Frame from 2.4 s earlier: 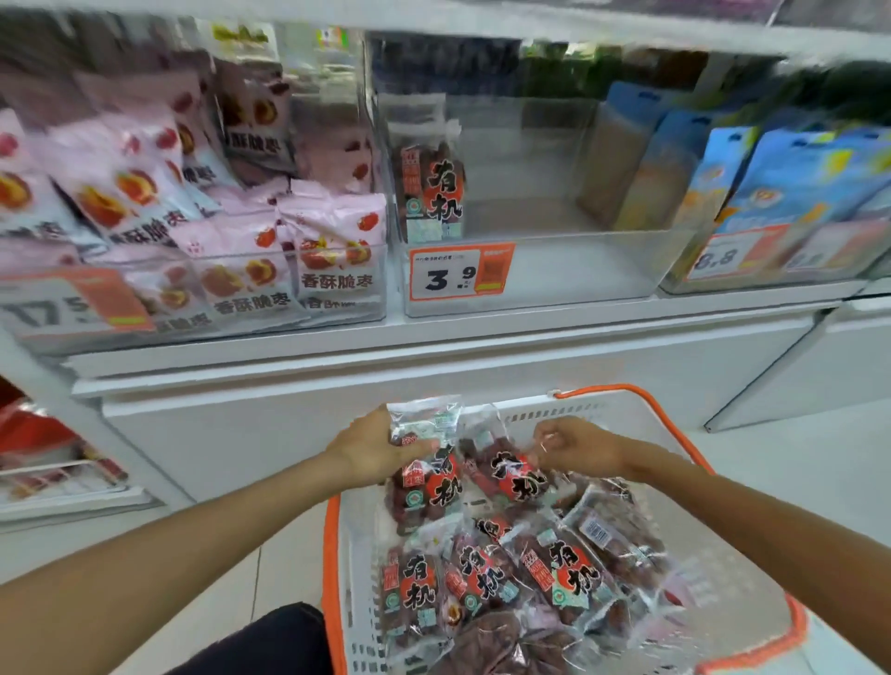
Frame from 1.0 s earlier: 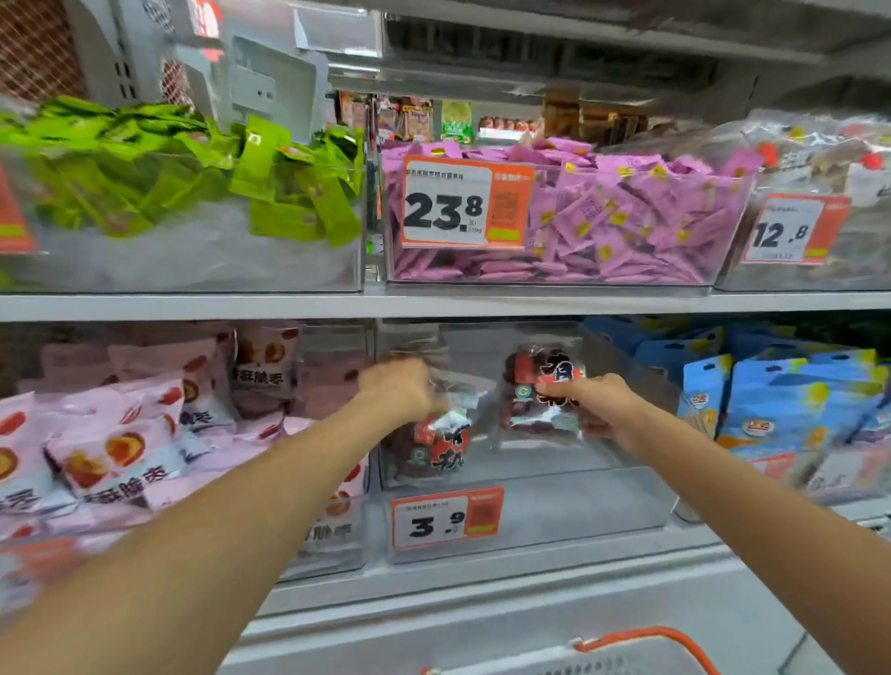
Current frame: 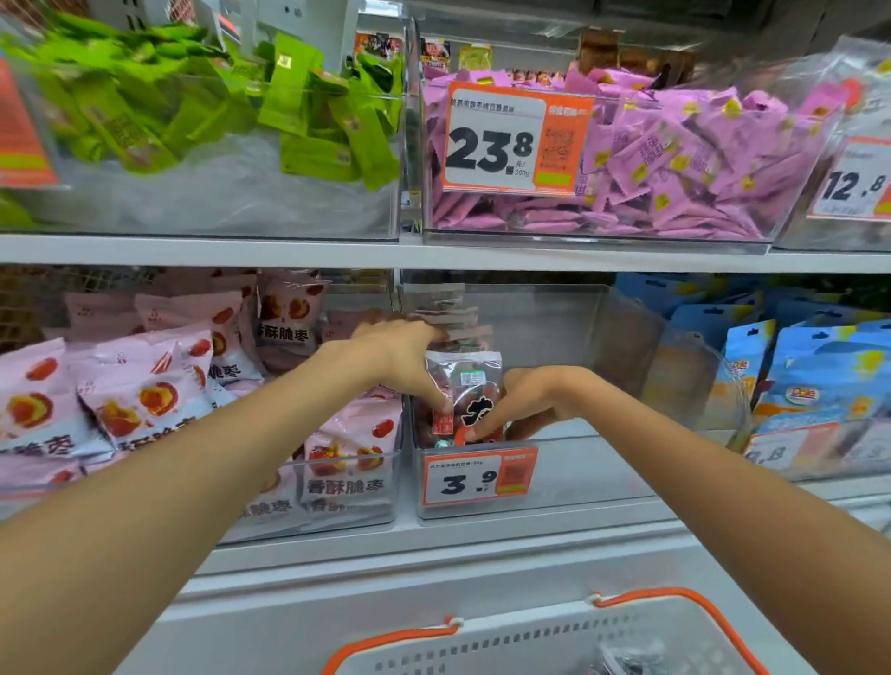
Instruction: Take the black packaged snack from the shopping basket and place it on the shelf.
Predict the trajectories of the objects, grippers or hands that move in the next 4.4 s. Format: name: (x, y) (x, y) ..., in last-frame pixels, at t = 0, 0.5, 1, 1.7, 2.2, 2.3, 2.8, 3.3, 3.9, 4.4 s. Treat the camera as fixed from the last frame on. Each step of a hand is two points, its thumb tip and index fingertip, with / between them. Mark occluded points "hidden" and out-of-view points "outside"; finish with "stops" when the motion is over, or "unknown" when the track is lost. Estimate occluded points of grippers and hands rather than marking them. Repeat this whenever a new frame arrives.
black-label date snack packet: outside outside outside outside outside outside outside (589, 456) (588, 344) (527, 305)
black-label date snack packet: outside outside outside outside outside outside outside (713, 466) (638, 356) (534, 366)
left hand: (458, 406)/(445, 332) (453, 369)/(466, 343) outside outside outside outside outside (523, 405)/(512, 401) (556, 315)/(552, 331) (496, 311)/(483, 303)
right hand: (462, 436)/(474, 426) (520, 407)/(516, 393) outside outside outside outside outside (712, 483)/(691, 407) (638, 347)/(630, 350) (538, 376)/(551, 358)

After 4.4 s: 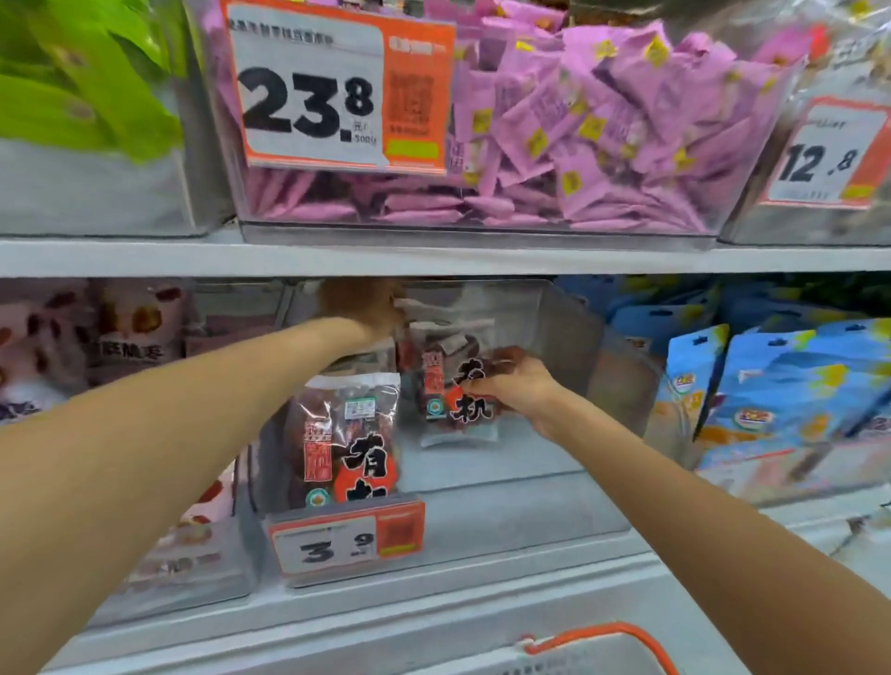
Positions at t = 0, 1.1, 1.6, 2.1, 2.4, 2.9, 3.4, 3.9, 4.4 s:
black-label date snack packet: (455, 380) (436, 368) (434, 359) stops
black-label date snack packet: outside outside outside outside outside outside outside outside (465, 481)
black-label date snack packet: outside outside outside outside outside outside outside outside (613, 509)
left hand: (414, 315)/(402, 304) (417, 351)/(411, 301) (432, 347)/(430, 325) outside outside outside outside outside (455, 431)/(431, 380)
right hand: (458, 392)/(477, 369) (425, 396)/(442, 374) (468, 413)/(457, 404) outside outside outside outside outside/(521, 647) (610, 445)/(571, 476)

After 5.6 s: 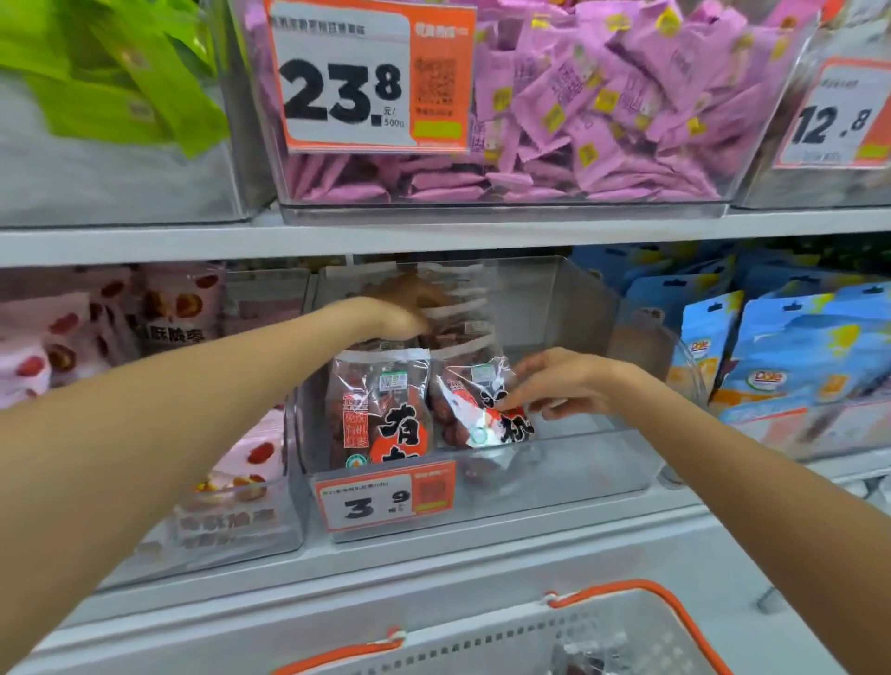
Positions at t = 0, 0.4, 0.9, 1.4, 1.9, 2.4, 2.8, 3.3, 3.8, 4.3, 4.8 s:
black-label date snack packet: (480, 404) (471, 372) (470, 376) (468, 370) (468, 370) (468, 370) (468, 370) (468, 370) (468, 370) hidden hidden
black-label date snack packet: outside outside outside outside outside outside outside outside outside (473, 452) (499, 387)
black-label date snack packet: outside outside outside outside outside outside outside outside outside (669, 537) (650, 377)
left hand: (434, 326)/(455, 303) (489, 308)/(474, 295) (463, 366)/(450, 336) (444, 363)/(460, 337) outside outside outside outside (450, 669)/outside (481, 480)/(442, 404) (488, 383)/(465, 359)
right hand: (496, 406)/(502, 393) (488, 371)/(500, 352) (487, 393)/(497, 383) (535, 435)/(520, 424) outside outside outside outside (641, 650)/(589, 634) (664, 572)/(614, 475) (650, 347)/(669, 330)

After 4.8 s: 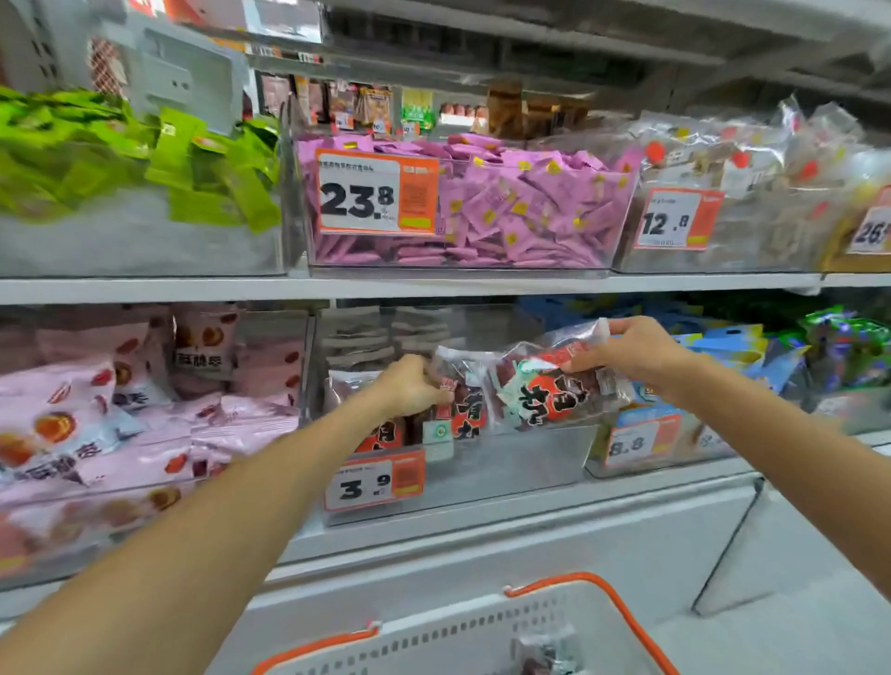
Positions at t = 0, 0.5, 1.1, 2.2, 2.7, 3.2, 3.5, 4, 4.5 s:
black-label date snack packet: (459, 401) (423, 405) (443, 416) (444, 415) (451, 426) stops
black-label date snack packet: (554, 383) (465, 401) (509, 407) (491, 359) (476, 345) stops
left hand: (451, 397)/(434, 381) (422, 381)/(425, 360) (412, 380)/(422, 359) (438, 405)/(427, 371) (459, 400)/(431, 362) (443, 383)/(412, 338) (443, 383)/(411, 338) (448, 392)/(448, 364) outside
right hand: (559, 366)/(573, 355) (463, 388)/(444, 368) (508, 398)/(488, 378) (478, 385)/(497, 382) (478, 360)/(483, 367) (469, 374)/(484, 368) (472, 365)/(498, 348) (531, 390)/(523, 390) outside

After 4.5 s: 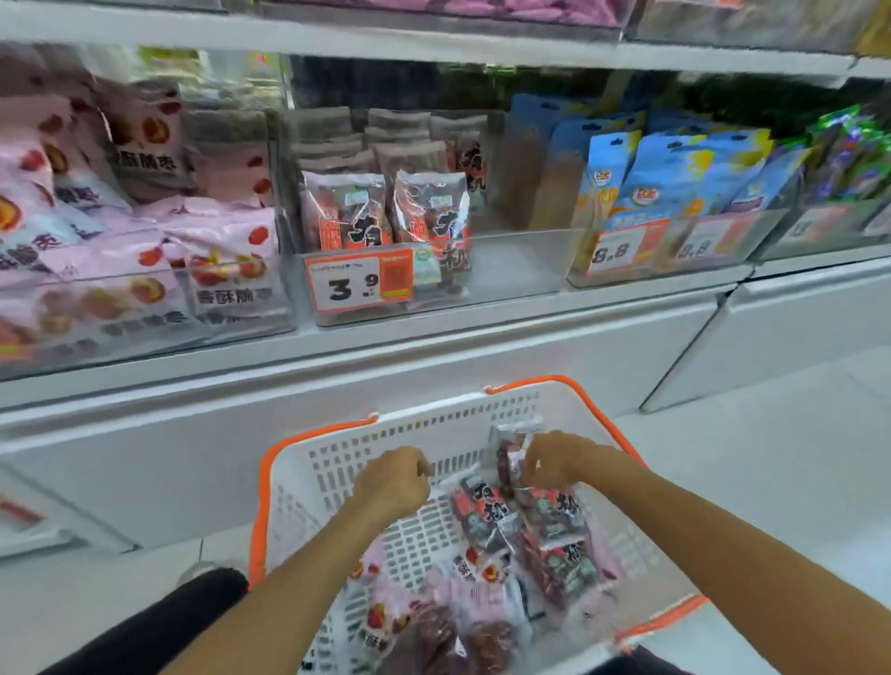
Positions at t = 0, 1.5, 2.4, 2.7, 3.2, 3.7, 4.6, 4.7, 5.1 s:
black-label date snack packet: (483, 511) (478, 490) (473, 235) (446, 171) (431, 172) (456, 155) (478, 197) (480, 196) (483, 191)
black-label date snack packet: (553, 508) (533, 481) (603, 203) (546, 138) (480, 170) hidden hidden hidden hidden
left hand: (415, 478)/(431, 465) (486, 488)/(462, 491) (469, 228)/(435, 225) (439, 127)/(397, 143) (419, 137)/(385, 151) (445, 119)/(428, 159) (459, 175)/(451, 133) (462, 169)/(454, 136) (482, 162)/(495, 150)
right hand: (527, 472)/(525, 476) (534, 488)/(547, 469) (590, 217)/(613, 206) (543, 137)/(569, 146) (490, 204)/(499, 188) (488, 177)/(482, 188) (482, 223)/(496, 209) (486, 229)/(493, 225) (512, 203)/(504, 204)

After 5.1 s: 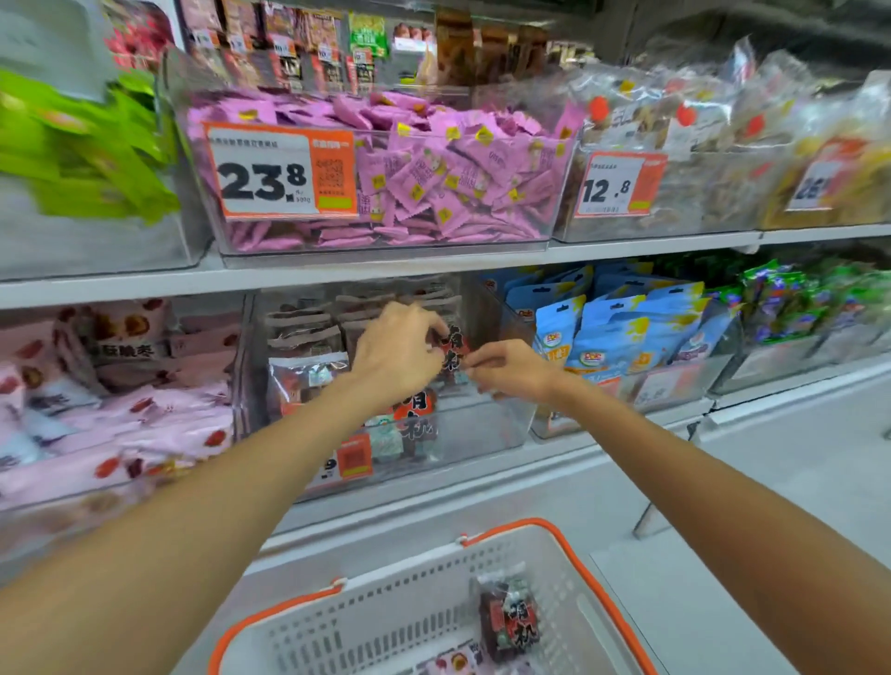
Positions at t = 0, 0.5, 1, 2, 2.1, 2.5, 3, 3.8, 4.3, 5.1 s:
black-label date snack packet: outside outside outside outside outside (406, 650) (390, 510) (372, 443) (406, 354) (457, 382)
black-label date snack packet: (507, 612) (507, 612) (507, 612) (480, 633) (461, 644) (482, 631) (520, 467) (456, 368) hidden hidden
left hand: (434, 344)/(449, 328) (454, 606)/(464, 595) outside outside outside (390, 624)/(381, 629) (376, 491)/(358, 500) (356, 445)/(343, 453) (386, 350)/(373, 358) (440, 368)/(426, 377)
right hand: (468, 374)/(463, 370) outside outside (471, 639)/(505, 614) (468, 643)/(485, 624) (489, 618)/(498, 578) (532, 463)/(557, 431) (470, 363)/(476, 355) (467, 329)/(457, 350) (482, 393)/(491, 366)

